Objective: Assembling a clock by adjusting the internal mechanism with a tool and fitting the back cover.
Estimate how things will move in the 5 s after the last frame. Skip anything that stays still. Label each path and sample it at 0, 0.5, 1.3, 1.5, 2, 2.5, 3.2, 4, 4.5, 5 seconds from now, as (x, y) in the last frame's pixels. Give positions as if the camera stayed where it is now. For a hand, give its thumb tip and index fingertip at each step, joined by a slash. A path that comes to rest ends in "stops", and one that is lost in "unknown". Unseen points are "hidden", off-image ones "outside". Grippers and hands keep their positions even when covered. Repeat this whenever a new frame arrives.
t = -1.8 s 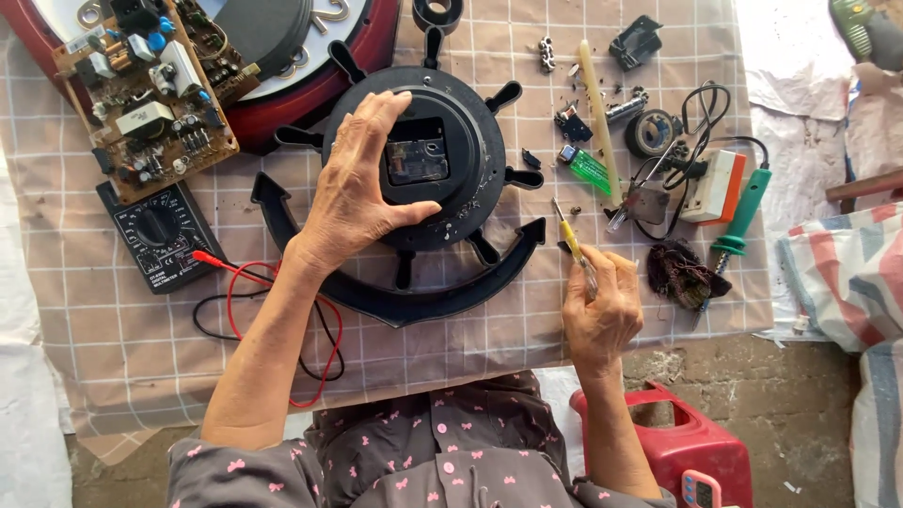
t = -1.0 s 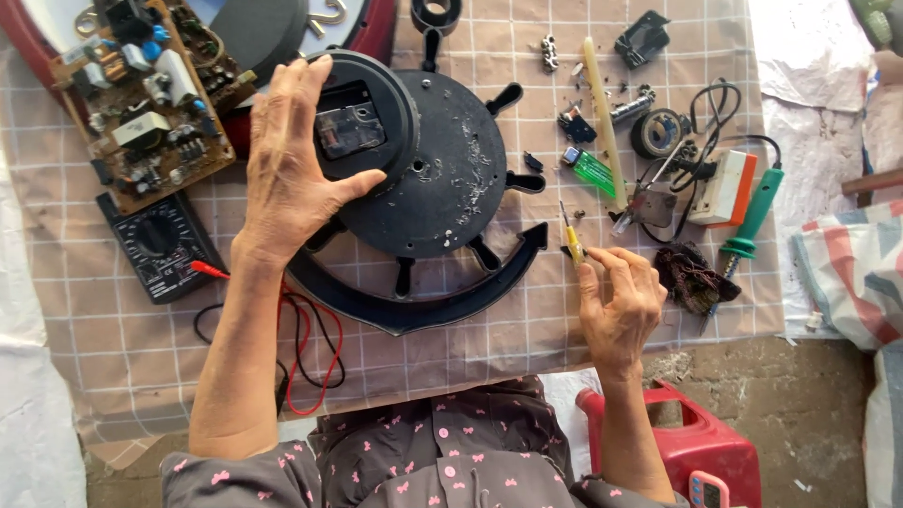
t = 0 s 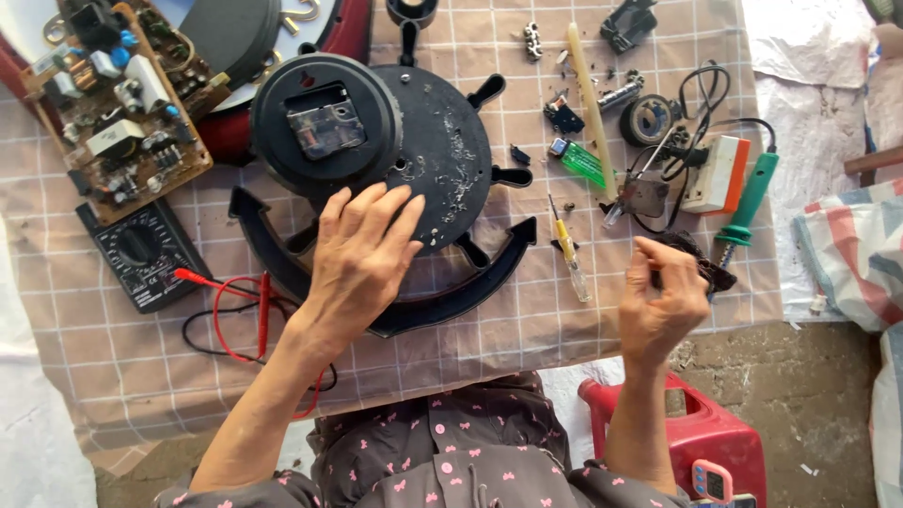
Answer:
left hand: (422, 239)/(424, 204) (420, 249)/(427, 228) (452, 204)/(444, 215) (448, 205)/(432, 217) (446, 203)/(443, 216) (455, 183)/(445, 193) (451, 200)/(444, 196) (450, 177)/(448, 173) (462, 183)/(455, 174) (433, 192)/(448, 191)
right hand: (640, 250)/(638, 242) (591, 245)/(585, 237) (487, 230)/(485, 226) (488, 231)/(486, 227) stops

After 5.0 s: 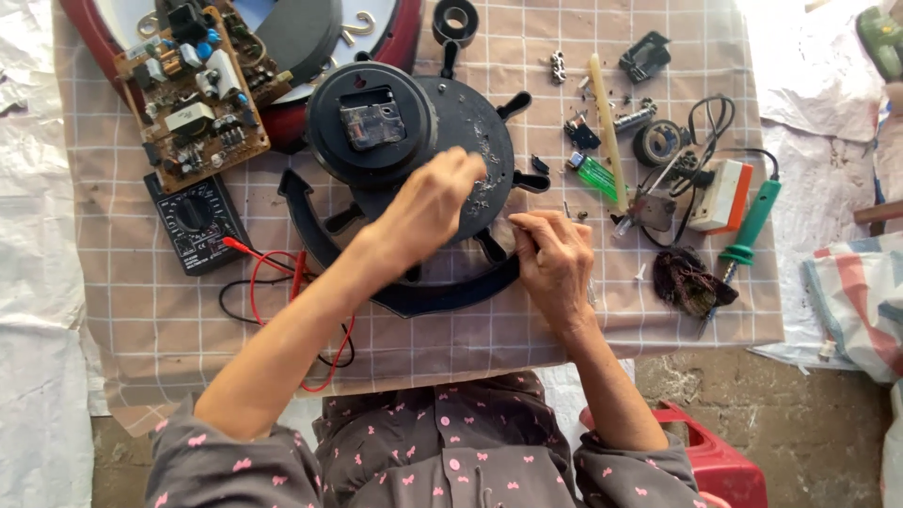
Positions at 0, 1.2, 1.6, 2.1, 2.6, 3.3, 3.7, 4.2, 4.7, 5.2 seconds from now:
yellow-handled screwdriver: (569, 214) (569, 214) (569, 214) (569, 214) (569, 214) (569, 214) (569, 214) (561, 238) (482, 222) (454, 200)
left hand: (460, 186)/(474, 186) (448, 234)/(459, 204) (443, 228)/(457, 202) (443, 229)/(457, 203) (443, 227)/(459, 203) (445, 229)/(459, 204) (445, 227)/(461, 204) (449, 229)/(475, 194) (444, 236)/(464, 211) (445, 230)/(457, 212)
right hand: (514, 224)/(510, 217) (499, 186)/(507, 180) (483, 186)/(490, 166) (486, 188)/(488, 165) (490, 188)/(489, 168) (535, 153)/(527, 169) (588, 211)/(591, 240) (574, 261)/(583, 239) (515, 259)/(503, 232) (502, 255)/(484, 223)

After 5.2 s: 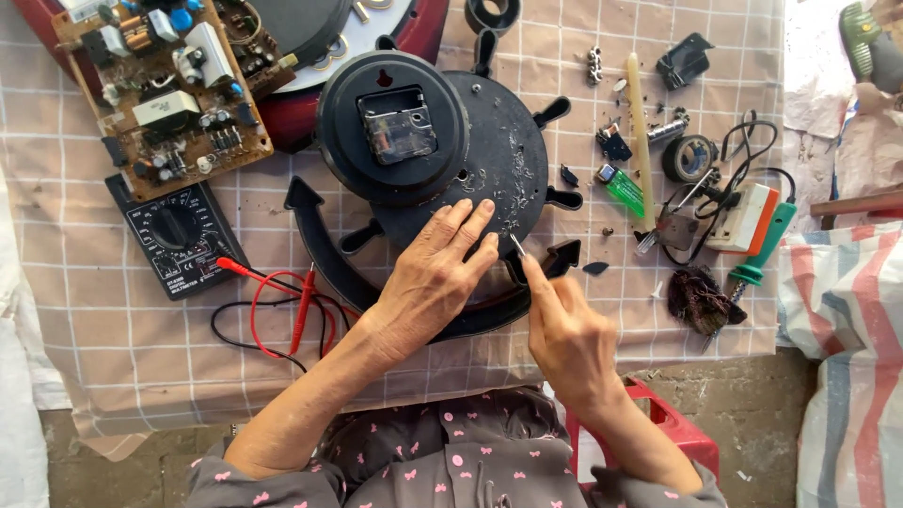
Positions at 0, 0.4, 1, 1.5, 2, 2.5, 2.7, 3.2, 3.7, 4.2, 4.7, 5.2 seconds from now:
yellow-handled screwdriver: (523, 253) (518, 241) (515, 237) (528, 234) (538, 190) (535, 207) (533, 195) (532, 215) (535, 214) (537, 222) (549, 239) (544, 225)
left hand: (480, 256)/(495, 238) (480, 257)/(492, 240) (480, 256)/(492, 239) (487, 259)/(503, 236) (495, 262)/(521, 228) (496, 258)/(521, 228) (497, 258)/(522, 228) (492, 263)/(522, 230) (493, 260)/(521, 230) (493, 268)/(522, 239) stops
right hand: (541, 285)/(524, 252) (536, 282)/(519, 249) (531, 278)/(516, 244) (541, 268)/(528, 239) (545, 232)/(534, 202) (548, 246)/(532, 216) (545, 240)/(531, 210) (546, 252)/(533, 225) (543, 247)/(533, 220) (540, 244)/(530, 218) (555, 257)/(542, 233) (547, 249)/(534, 223)

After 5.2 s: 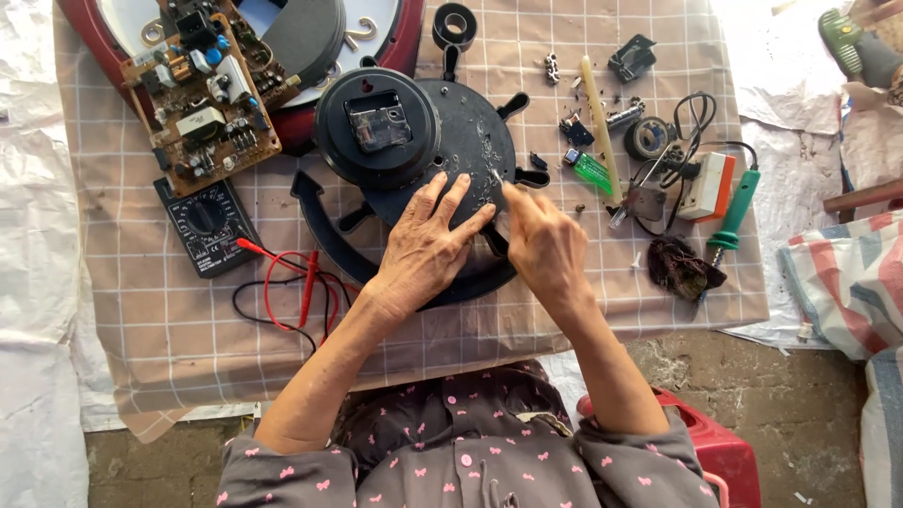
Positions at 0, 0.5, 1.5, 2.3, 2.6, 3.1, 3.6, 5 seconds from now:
yellow-handled screwdriver: (504, 185) (509, 197) (571, 204) (564, 206) (547, 191) (502, 165) (494, 162) (489, 147)
left hand: (470, 240)/(492, 206) (468, 239)/(494, 202) (493, 164)/(492, 164) (513, 266)/(520, 224) (492, 200)/(493, 164) (486, 203)/(487, 165) stops
right hand: (514, 212)/(500, 191) (520, 219)/(507, 199) (567, 204)/(563, 183) (558, 206)/(557, 185) (549, 200)/(541, 174) (516, 187)/(501, 166) (510, 182)/(499, 163) (505, 173)/(493, 156)

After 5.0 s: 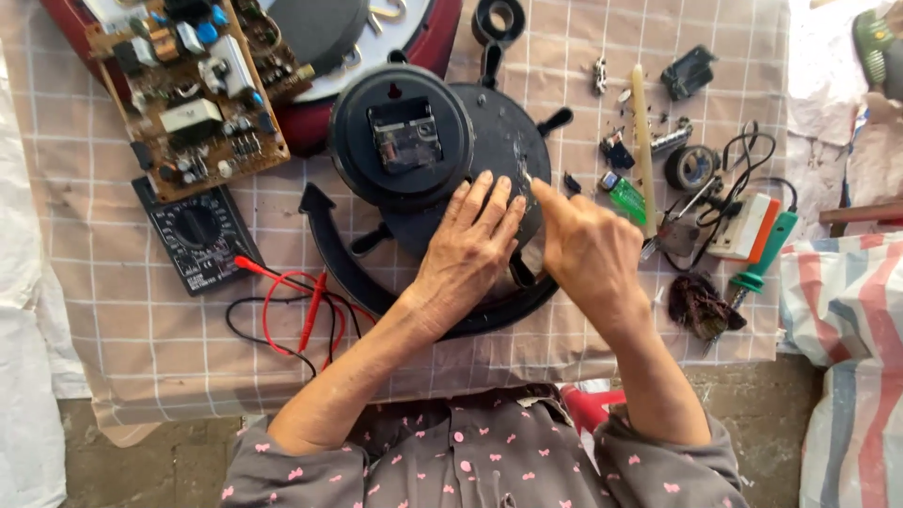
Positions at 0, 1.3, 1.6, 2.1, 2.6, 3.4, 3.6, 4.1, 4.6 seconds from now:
yellow-handled screwdriver: (531, 181) (529, 194) (530, 200) (546, 217) (544, 180) (567, 203) (557, 203) (562, 207) (564, 212)
left hand: (516, 236)/(523, 199) (517, 237)/(524, 199) (518, 238)/(525, 200) (517, 237)/(525, 204) (518, 237)/(523, 207) (528, 233)/(532, 190) (536, 224)/(530, 179) (542, 208)/(534, 162) (499, 179)/(533, 151)
right hand: (546, 213)/(532, 190) (545, 223)/(531, 195) (547, 231)/(534, 204) (559, 245)/(548, 219) (560, 213)/(546, 187) (528, 221)/(570, 177) (529, 222)/(562, 182) (533, 223)/(566, 186) (536, 225)/(570, 187)

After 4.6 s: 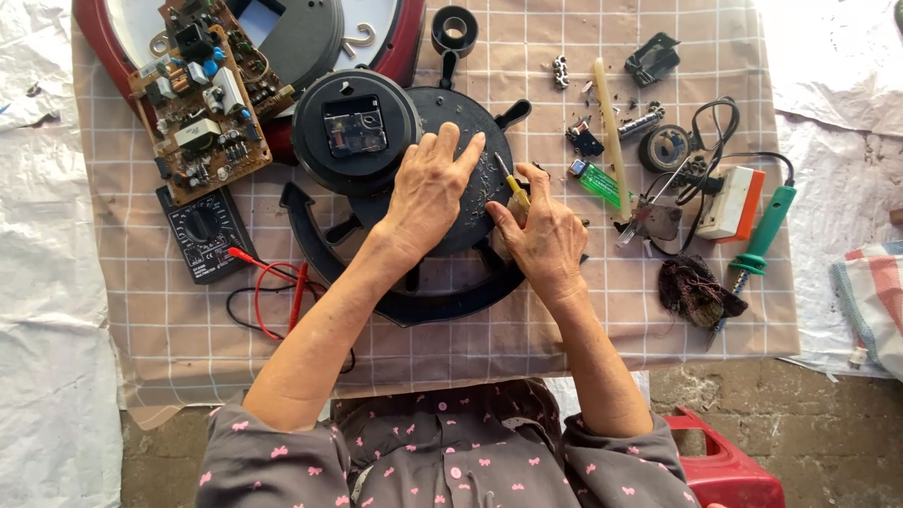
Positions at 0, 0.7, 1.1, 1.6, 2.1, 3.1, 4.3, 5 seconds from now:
left hand: (453, 165)/(480, 136) (450, 216)/(458, 236) (489, 307)/(506, 296) (470, 205)/(468, 213) (482, 206)/(479, 210) (464, 200)/(455, 206) (473, 204)/(465, 199) (472, 201)/(475, 204)

